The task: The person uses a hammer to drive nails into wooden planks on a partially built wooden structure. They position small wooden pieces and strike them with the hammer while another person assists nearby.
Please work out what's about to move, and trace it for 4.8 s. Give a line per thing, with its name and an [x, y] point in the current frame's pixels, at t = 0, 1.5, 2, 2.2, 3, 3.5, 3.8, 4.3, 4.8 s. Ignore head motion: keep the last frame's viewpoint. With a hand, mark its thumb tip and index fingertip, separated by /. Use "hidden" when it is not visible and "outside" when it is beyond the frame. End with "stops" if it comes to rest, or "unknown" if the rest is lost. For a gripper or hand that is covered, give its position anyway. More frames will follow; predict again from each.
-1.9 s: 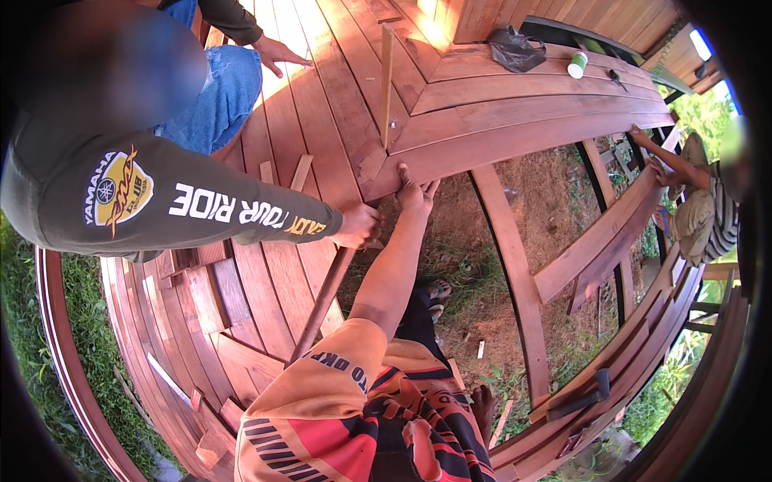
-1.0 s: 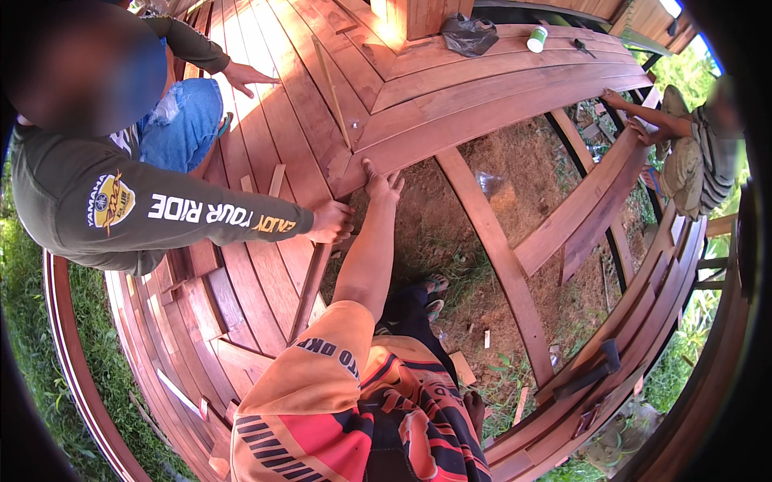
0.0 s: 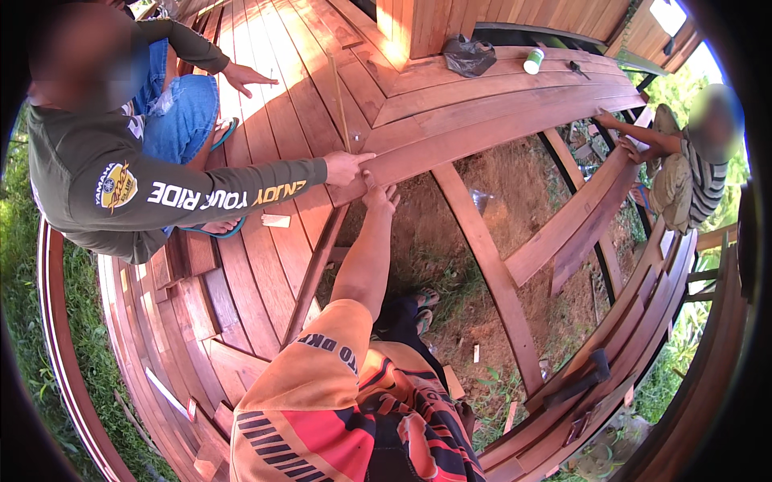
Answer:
long reddish plank with mitred end: [495, 129] [481, 153] [489, 156] [487, 157] [494, 158] [525, 161] [525, 158] [529, 134] [528, 142]
left hand: [364, 169]/[380, 181] [364, 195]/[369, 204] [361, 202]/[367, 210] [362, 201]/[367, 210] [356, 209]/[366, 214] [331, 245]/[341, 244] [331, 244]/[337, 243] [360, 230]/[331, 215] [371, 237]/[336, 217]
right hand: [456, 405]/[460, 404] [453, 231]/[474, 205] [449, 232]/[472, 211] [450, 235]/[473, 212] [450, 243]/[473, 219] [441, 229]/[462, 211] [441, 226]/[461, 210] [533, 120]/[558, 115] [526, 130]/[553, 127]

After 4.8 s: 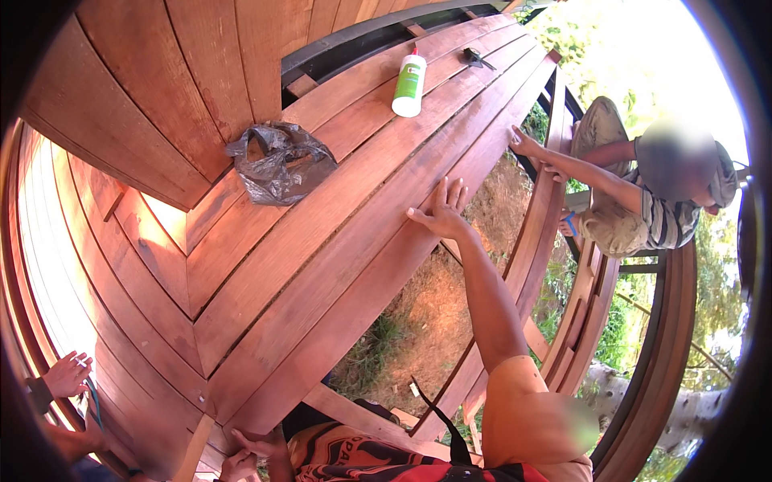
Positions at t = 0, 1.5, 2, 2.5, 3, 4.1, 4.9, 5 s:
long reddish plank with mitred end: [410, 241] [351, 312] [344, 319] [346, 318] [351, 353] [431, 385] stops
short wooden block: hidden hidden hidden hidden hidden outside [333, 460] [341, 437]
left hand: [272, 419]/[235, 431] [241, 422]/[245, 404] [243, 420]/[246, 403] [244, 419]/[248, 402] [262, 432]/[271, 412] outside [352, 455]/[336, 444] [373, 446]/[354, 434]
right hand: [405, 216]/[444, 182] [433, 184]/[460, 155] [436, 179]/[463, 151] [437, 181]/[462, 153] [403, 291]/[398, 283] [488, 360]/[500, 342] [492, 446]/[510, 445] [499, 437]/[515, 435]

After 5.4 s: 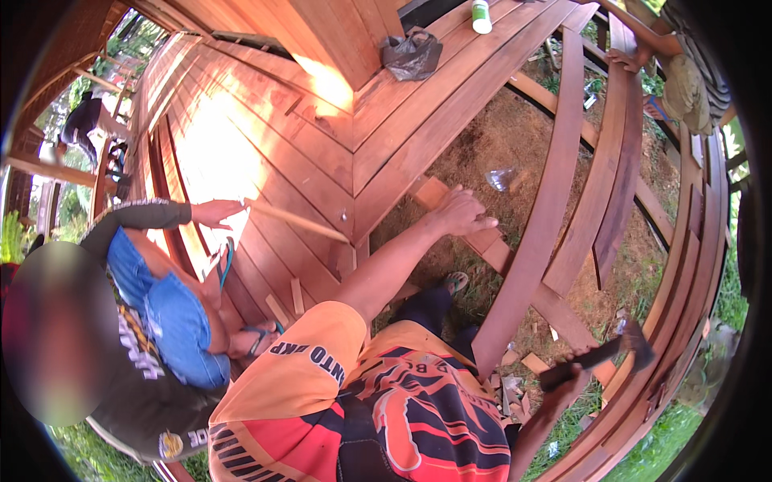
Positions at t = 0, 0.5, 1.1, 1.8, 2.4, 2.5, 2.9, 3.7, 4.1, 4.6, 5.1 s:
long reddish plank with mitred end: [555, 193] [555, 193] [555, 193] [555, 193] [555, 193] [555, 193] [555, 193] [570, 166] [598, 201] [630, 192] [630, 192]
dark axe-headed hammer: [606, 352] [494, 283] [492, 267] [476, 265] [563, 339] [487, 273] [559, 302] [566, 351] [570, 376] [634, 288] [602, 116]
short wooden block: [458, 217] [458, 214] [459, 214] [457, 214] [455, 216] [459, 217] [460, 218] [547, 201] [581, 244] [568, 134] [550, 114]
left hand: [492, 227]/[470, 221] [483, 213]/[471, 211] [482, 213]/[471, 212] [484, 214]/[471, 215] [484, 213]/[470, 214] [485, 213]/[471, 214] [488, 216]/[477, 215] [563, 171]/[558, 192] [604, 227]/[579, 240] [599, 147]/[573, 145] [572, 111]/[554, 115]
right hand: [583, 361]/[587, 351] [469, 306]/[467, 310] [479, 290]/[473, 297] [462, 289]/[461, 294] [551, 330]/[539, 324] [484, 304]/[477, 300] [518, 325]/[532, 324] [498, 352]/[510, 352] [520, 379]/[530, 375] [586, 316]/[586, 315] [585, 167]/[581, 174]

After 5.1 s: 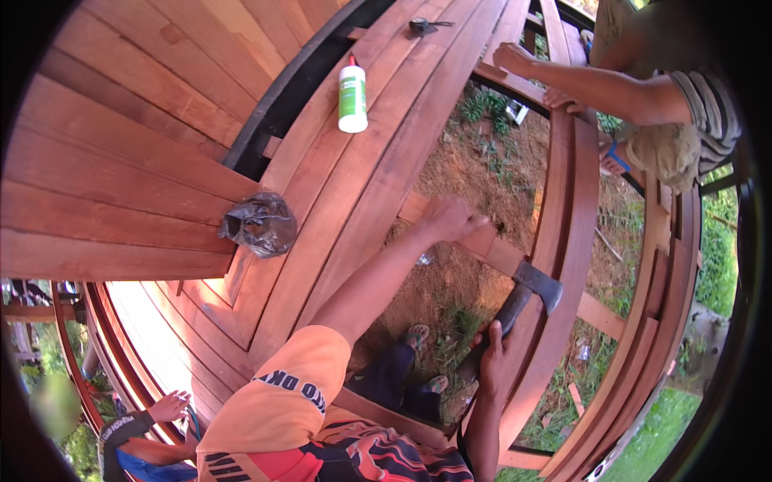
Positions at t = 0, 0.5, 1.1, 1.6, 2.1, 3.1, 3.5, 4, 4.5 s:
dark axe-headed hammer: [515, 302] [489, 281] [493, 287] [527, 367] [464, 445] outside [403, 452] [456, 474] [403, 456]
short wooden block: [456, 227] [447, 224] [449, 223] [444, 316] [376, 408] [360, 384] stops
left hand: [486, 220]/[464, 220] [479, 216]/[458, 217] [482, 217]/[456, 223] [489, 318]/[454, 316] [409, 422]/[384, 404] [385, 390]/[367, 377] stops
right hand: [497, 322]/[494, 321] [475, 297]/[474, 301] [473, 302]/[472, 302] [506, 376]/[505, 371] [446, 455]/[450, 446] [477, 478]/[472, 473] [386, 454]/[389, 453] [449, 469]/[443, 468] [386, 462]/[388, 457]

